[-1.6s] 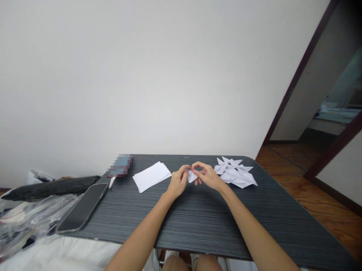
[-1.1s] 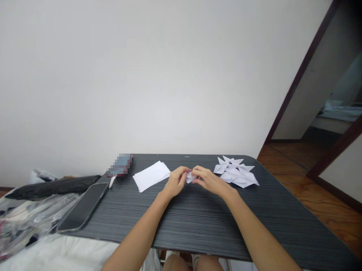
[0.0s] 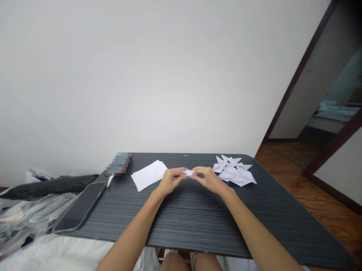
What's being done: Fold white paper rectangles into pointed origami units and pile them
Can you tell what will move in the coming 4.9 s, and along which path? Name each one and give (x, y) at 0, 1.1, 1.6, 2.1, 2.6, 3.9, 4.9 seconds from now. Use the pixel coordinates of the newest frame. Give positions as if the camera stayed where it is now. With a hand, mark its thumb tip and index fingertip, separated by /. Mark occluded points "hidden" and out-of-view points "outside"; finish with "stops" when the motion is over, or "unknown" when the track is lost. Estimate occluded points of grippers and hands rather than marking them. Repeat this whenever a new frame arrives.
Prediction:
folded white paper boat: (189, 173) (189, 175) (188, 177) (192, 175) (191, 176) (218, 160) (219, 167)
white paper sheet: (149, 175) (149, 175) (149, 175) (149, 175) (149, 175) (151, 175) (180, 173)
left hand: (187, 177)/(189, 175) (189, 178)/(189, 170) (186, 172)/(190, 175) (176, 165)/(181, 165) (184, 174)/(188, 174) (156, 164)/(159, 157) (165, 159)/(167, 158)
right hand: (193, 177)/(192, 178) (191, 177)/(191, 176) (190, 173)/(189, 180) (197, 172)/(196, 179) (196, 177)/(189, 172) (222, 162)/(219, 155) (195, 171)/(191, 162)

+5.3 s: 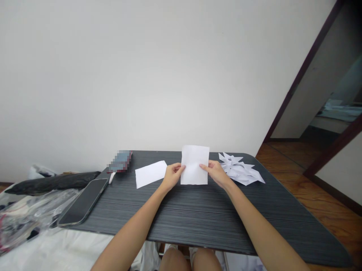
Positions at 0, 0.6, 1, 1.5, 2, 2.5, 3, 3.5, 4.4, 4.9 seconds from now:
white paper sheet: (195, 165) (195, 179) (191, 167) (193, 179) (190, 181) (192, 181) (193, 183) (190, 180) (179, 167) (188, 166)
left hand: (185, 166)/(187, 169) (186, 169)/(191, 169) (182, 168)/(186, 167) (186, 164)/(190, 162) (184, 166)/(185, 167) (185, 168)/(189, 169) (187, 169)/(189, 170) (183, 165)/(184, 169) (169, 158)/(171, 159) (176, 161)/(175, 153)
right hand: (200, 165)/(196, 163) (200, 171)/(193, 169) (206, 170)/(201, 160) (197, 172)/(195, 175) (196, 169)/(193, 171) (195, 170)/(193, 172) (195, 170)/(194, 173) (196, 167)/(195, 165) (192, 188)/(191, 192) (195, 170)/(194, 176)

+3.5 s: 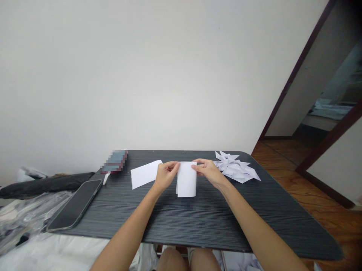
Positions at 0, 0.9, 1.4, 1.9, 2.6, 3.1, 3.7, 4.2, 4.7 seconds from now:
white paper sheet: (187, 179) (175, 167) (185, 166) (191, 178) (190, 170) (193, 172) (194, 171) (193, 171) (195, 183)
left hand: (180, 165)/(181, 168) (165, 157)/(167, 159) (172, 160)/(172, 152) (165, 156)/(165, 162) (183, 165)/(183, 168) (184, 165)/(189, 174) (186, 170)/(188, 173) (187, 172)/(189, 175) (189, 180)/(190, 186)
right hand: (193, 166)/(192, 164) (188, 188)/(187, 191) (192, 169)/(191, 175) (199, 168)/(197, 174) (190, 167)/(186, 166) (195, 170)/(188, 166) (197, 169)/(191, 169) (203, 164)/(193, 163) (191, 173)/(190, 176)

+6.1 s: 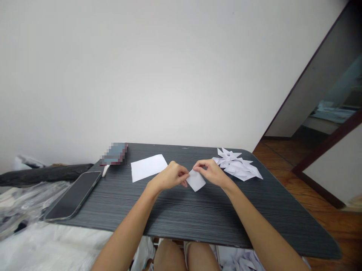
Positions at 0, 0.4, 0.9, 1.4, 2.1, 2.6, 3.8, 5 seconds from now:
white paper sheet: (196, 180) (193, 179) (188, 169) (195, 168) (195, 166) (195, 169) (196, 169) (197, 175)
left hand: (191, 176)/(189, 184) (190, 176)/(187, 182) (181, 157)/(175, 169) (188, 168)/(191, 165) (188, 164)/(189, 163) (189, 165)/(189, 160) (191, 172)/(194, 168) (188, 169)/(190, 172)
right hand: (194, 168)/(193, 173) (192, 171)/(191, 176) (197, 161)/(199, 169) (197, 160)/(193, 154) (196, 160)/(195, 164) (195, 162)/(200, 163) (196, 169)/(194, 163) (198, 171)/(191, 170)

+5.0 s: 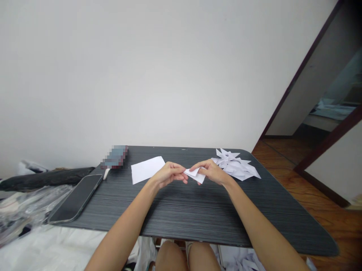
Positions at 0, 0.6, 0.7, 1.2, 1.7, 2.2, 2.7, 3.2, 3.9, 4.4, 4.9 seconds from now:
white paper sheet: (195, 175) (193, 177) (192, 177) (192, 178) (191, 170) (191, 171) (191, 171) (188, 174) (192, 178) (192, 177) (187, 172)
left hand: (186, 170)/(188, 173) (187, 174)/(188, 178) (186, 175)/(189, 178) (187, 171)/(188, 178) (184, 163)/(187, 162) (185, 163)/(185, 162) (186, 164)/(187, 163) (189, 166)/(189, 164) (192, 186)/(193, 178) (191, 182)/(192, 178) (190, 178)/(189, 177)
right hand: (195, 172)/(189, 171) (193, 173)/(188, 171) (191, 175)/(188, 175) (190, 172)/(186, 176) (190, 166)/(190, 164) (190, 167)/(190, 163) (190, 167)/(190, 164) (188, 167)/(189, 167) (193, 172)/(189, 172) (196, 180)/(191, 177) (191, 178)/(186, 177)

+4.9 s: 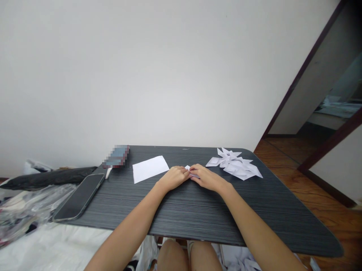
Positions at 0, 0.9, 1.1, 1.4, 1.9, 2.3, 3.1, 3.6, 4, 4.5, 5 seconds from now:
left hand: (192, 178)/(190, 177) (182, 171)/(182, 174) (181, 170)/(181, 173) (178, 172)/(182, 168) (186, 178)/(189, 178) (178, 177)/(177, 175) (180, 172)/(178, 172) (186, 178)/(188, 170) (185, 172)/(180, 172) (183, 168)/(184, 169) (182, 172)/(184, 171)
right hand: (192, 178)/(187, 176) (196, 171)/(195, 174) (196, 171)/(197, 172) (197, 171)/(196, 170) (201, 178)/(193, 175) (204, 177)/(201, 177) (189, 179)/(185, 170) (189, 179)/(185, 170) (192, 174)/(192, 171) (196, 167)/(194, 168) (194, 171)/(193, 174)

